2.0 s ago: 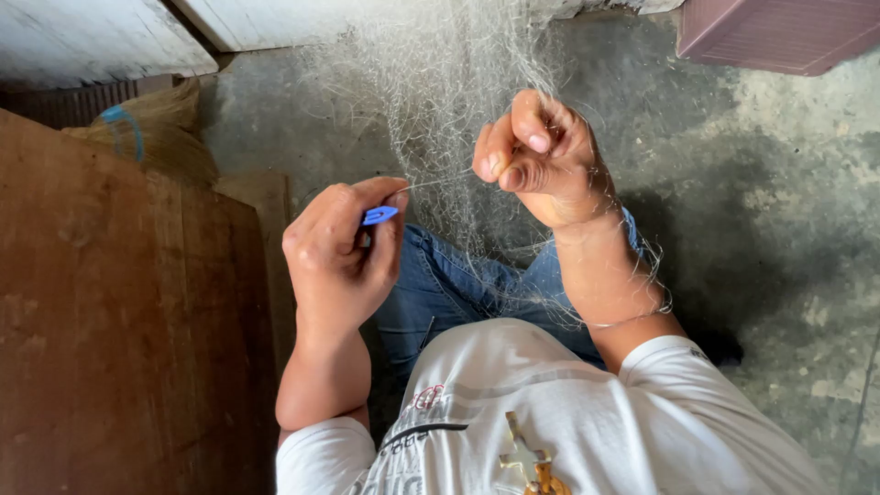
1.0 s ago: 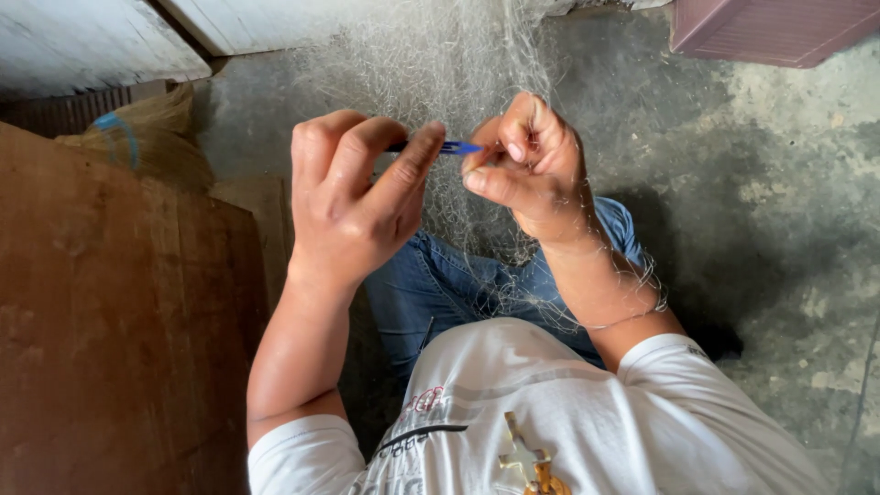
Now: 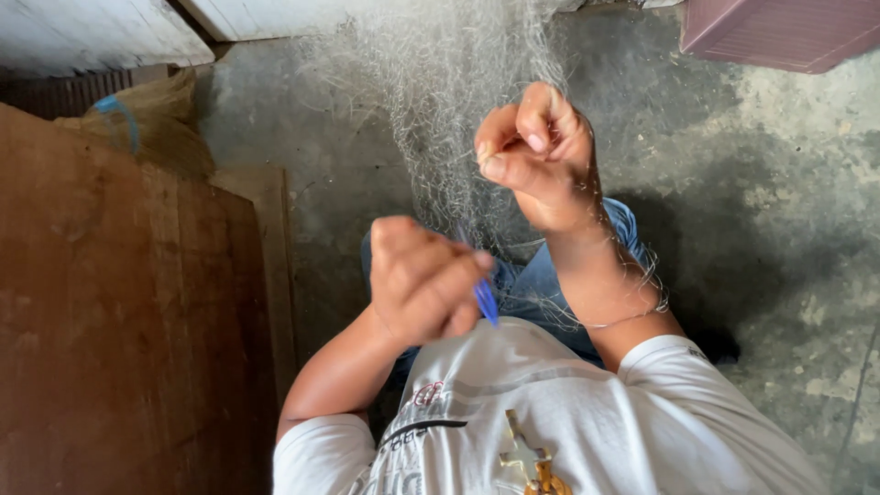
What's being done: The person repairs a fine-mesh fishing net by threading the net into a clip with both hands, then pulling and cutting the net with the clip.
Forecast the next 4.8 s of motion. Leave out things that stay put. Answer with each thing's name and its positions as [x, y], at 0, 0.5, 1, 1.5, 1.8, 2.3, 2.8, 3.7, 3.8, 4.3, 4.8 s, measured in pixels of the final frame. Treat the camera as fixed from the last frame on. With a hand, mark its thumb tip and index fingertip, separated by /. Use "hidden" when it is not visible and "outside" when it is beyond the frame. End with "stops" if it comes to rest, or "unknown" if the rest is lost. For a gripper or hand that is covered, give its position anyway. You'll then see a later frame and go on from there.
blue plastic netting needle: [481, 293] [458, 180] [460, 183] [337, 329] [415, 217] [389, 255] [415, 293] [466, 157] [489, 162] [510, 260] [443, 213]
left hand: [468, 298]/[487, 260] [454, 183]/[458, 170] [449, 186]/[459, 164] [358, 329]/[374, 311] [414, 215]/[416, 183] [414, 220]/[421, 207] [439, 262]/[448, 248] [454, 156]/[459, 137] [447, 179]/[465, 159] [517, 280]/[541, 285] [435, 226]/[432, 213]
right hand: [488, 165]/[539, 146] [494, 172]/[546, 147] [491, 174]/[543, 145] [479, 169]/[529, 139] [484, 174]/[536, 142] [485, 172]/[529, 140] [487, 174]/[537, 138] [481, 178]/[536, 152] [472, 179]/[534, 151] [472, 167]/[529, 146] [487, 175]/[545, 148]

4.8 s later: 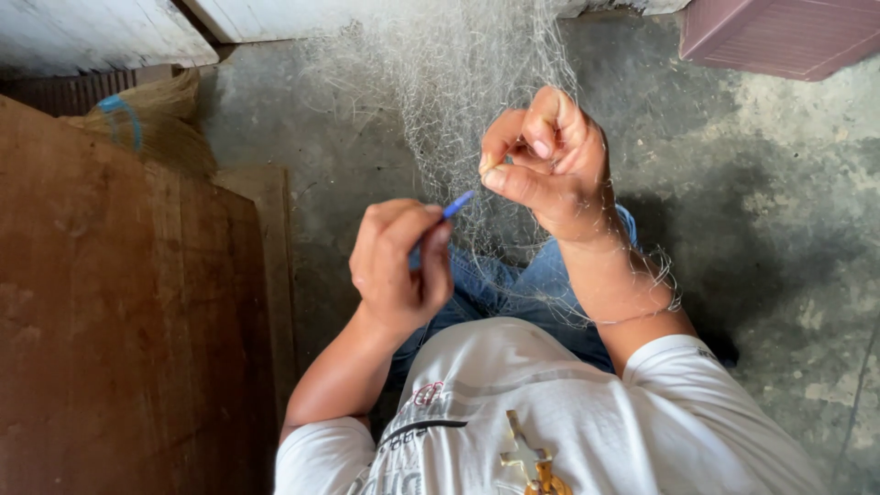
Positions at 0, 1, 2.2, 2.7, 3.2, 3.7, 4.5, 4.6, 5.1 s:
blue plastic netting needle: [445, 213] [339, 370] [487, 160] [548, 193] [393, 204] [422, 249] [426, 147] [417, 150] [402, 156]
translucent fine-mesh fishing net: [465, 99] [470, 100] [496, 95] [499, 90] [496, 101] [498, 103] [496, 97] [495, 98] [482, 99]
left hand: [437, 226]/[435, 213] [364, 360]/[366, 364] [478, 166]/[472, 152] [530, 193]/[541, 164] [389, 211]/[400, 202] [462, 263]/[487, 252] [463, 150]/[468, 150] [451, 153]/[456, 153] [435, 156]/[437, 164]
right hand: [489, 176]/[546, 150] [495, 178]/[543, 146] [569, 225]/[584, 156] [607, 198]/[569, 167] [540, 172]/[566, 155] [526, 157]/[566, 150] [620, 102]/[567, 120] [612, 91]/[570, 104] [646, 95]/[619, 130]

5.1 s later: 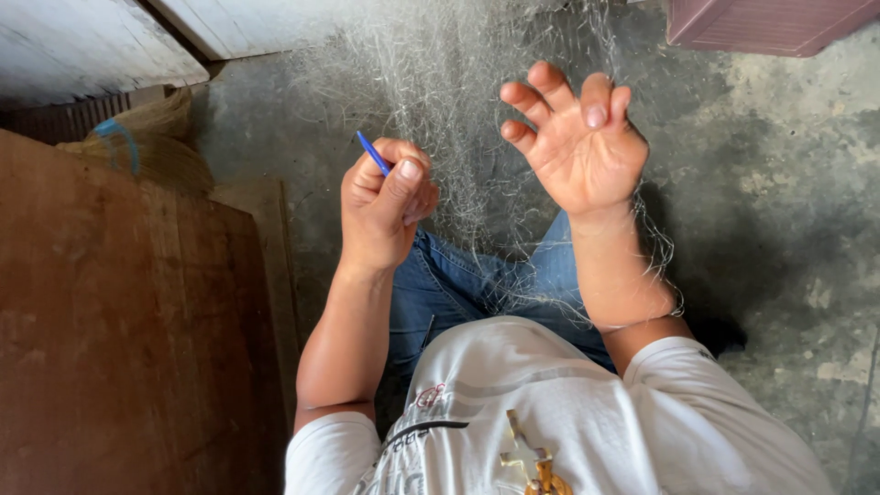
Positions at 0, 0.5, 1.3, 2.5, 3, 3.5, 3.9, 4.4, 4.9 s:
blue plastic netting needle: [382, 166] [388, 176] [375, 178] [411, 168] [529, 327] [545, 354] [576, 368] [594, 383] [517, 138]
translucent fine-mesh fishing net: [457, 106] [423, 93] [442, 102] [470, 103] [494, 103] [496, 104] [497, 103] [491, 96] [515, 73]
left hand: [415, 164]/[418, 172] [421, 176]/[427, 175] [407, 177]/[415, 179] [443, 156]/[453, 151] [532, 314]/[547, 297] [552, 336]/[572, 318] [588, 383]/[603, 344] [611, 382]/[645, 374] [518, 150]/[499, 125]
right hand: [618, 92]/[593, 127] [518, 37]/[432, 42] [546, 90]/[537, 86] [569, 175]/[583, 135] [564, 193]/[597, 136] [647, 155]/[647, 128] [560, 181]/[623, 133] [558, 209]/[586, 142] [576, 224]/[592, 153]

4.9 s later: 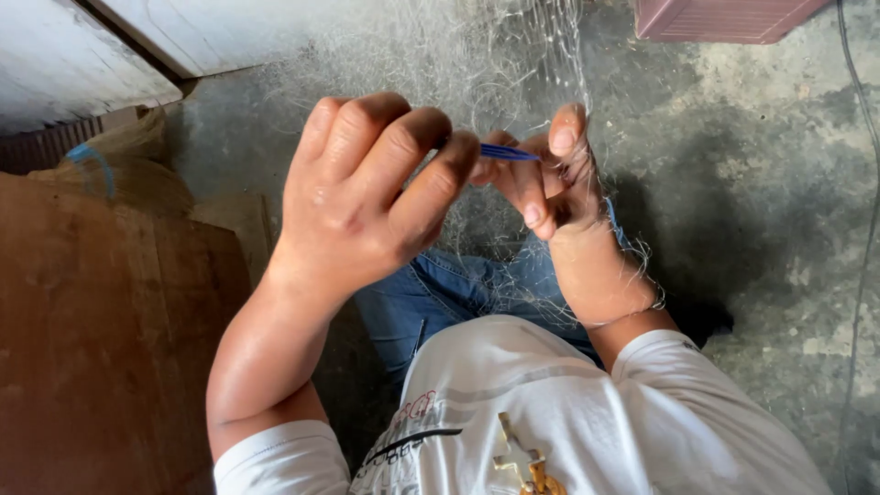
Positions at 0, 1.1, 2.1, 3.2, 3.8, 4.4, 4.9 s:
blue plastic netting needle: [480, 148] [596, 383] [308, 323] [417, 294] [473, 247] [456, 216] [433, 198]
translucent fine-mesh fishing net: [478, 83] [455, 107] [457, 107] [453, 110] [453, 108] [451, 106] [449, 98]
left hand: [481, 160]/[462, 137] [588, 381]/[612, 366] [317, 323]/[326, 306] [409, 295]/[432, 269] [456, 258]/[472, 234] [444, 223]/[452, 208] [444, 196]/[473, 189]
right hand: [549, 227]/[559, 156] [529, 231]/[533, 143] [537, 196]/[548, 135] [560, 210]/[573, 151] [559, 206]/[574, 136] [562, 186]/[564, 127] [560, 192]/[552, 139]

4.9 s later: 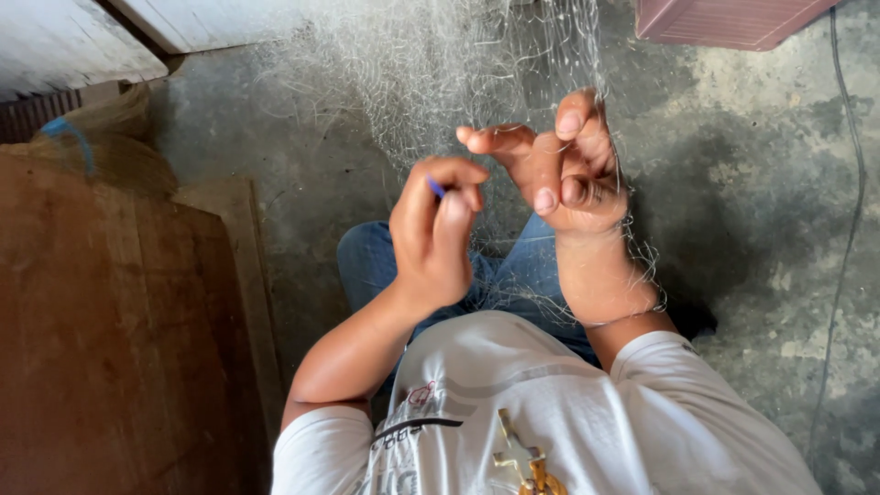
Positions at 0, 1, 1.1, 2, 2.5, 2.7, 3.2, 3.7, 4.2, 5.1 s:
blue plastic netting needle: [440, 191] [496, 231] [495, 236] [524, 241] [557, 336] [549, 351] [515, 301] [385, 341] [498, 284] [458, 169]
left hand: [452, 190]/[481, 183] [496, 235]/[503, 205] [491, 237]/[500, 214] [544, 218]/[543, 237] [574, 360]/[584, 361] [569, 371]/[572, 367] [517, 311]/[524, 301] [378, 354]/[410, 344] [497, 261]/[504, 261] [489, 174]/[528, 153]
right hand: [570, 190]/[566, 136] [550, 192]/[552, 144] [560, 181]/[562, 135] [583, 178]/[575, 140] [595, 166]/[571, 144] [596, 171]/[568, 140] [586, 183]/[559, 148] [560, 169]/[545, 145] [564, 162]/[545, 142] [548, 160]/[541, 122]

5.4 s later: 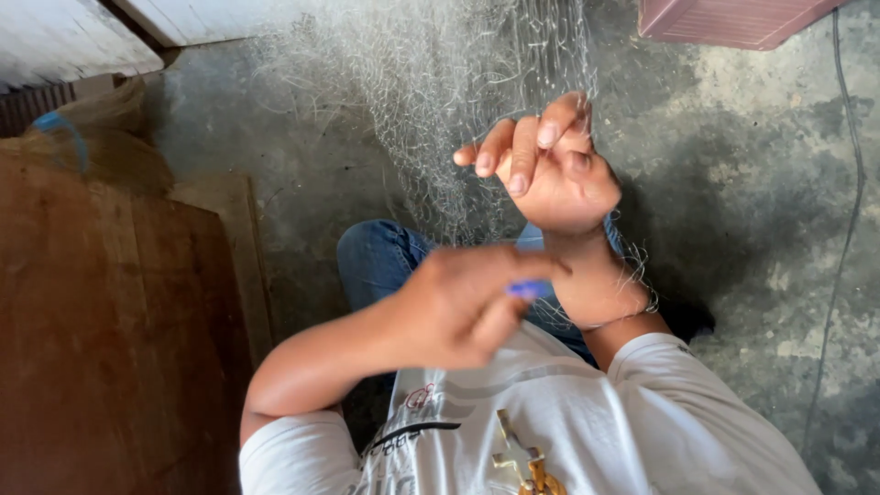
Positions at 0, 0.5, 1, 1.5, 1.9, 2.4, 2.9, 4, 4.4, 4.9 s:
blue plastic netting needle: [520, 290] [519, 293] [518, 295] [450, 209] [470, 169] [514, 177] [261, 389] [471, 171] [516, 179] [389, 448]
translucent fine-mesh fishing net: [465, 94] [462, 100] [458, 99] [459, 89] [456, 86] [450, 79] [437, 98] [459, 89] [448, 85] [448, 96]
left hand: [522, 289]/[558, 276] [521, 276]/[534, 254] [521, 293]/[539, 254] [449, 212]/[474, 191] [450, 181]/[463, 160] [485, 174]/[508, 159] [259, 419]/[216, 392] [459, 177]/[460, 167] [505, 179]/[508, 159] [408, 444]/[418, 403]
right hand: [566, 159]/[548, 145] [574, 169]/[554, 158] [505, 203]/[536, 140] [559, 136]/[527, 142] [559, 142]/[515, 155] [528, 146]/[486, 153] [511, 158]/[486, 140] [563, 146]/[532, 143] [525, 159]/[492, 152] [569, 160]/[491, 128]

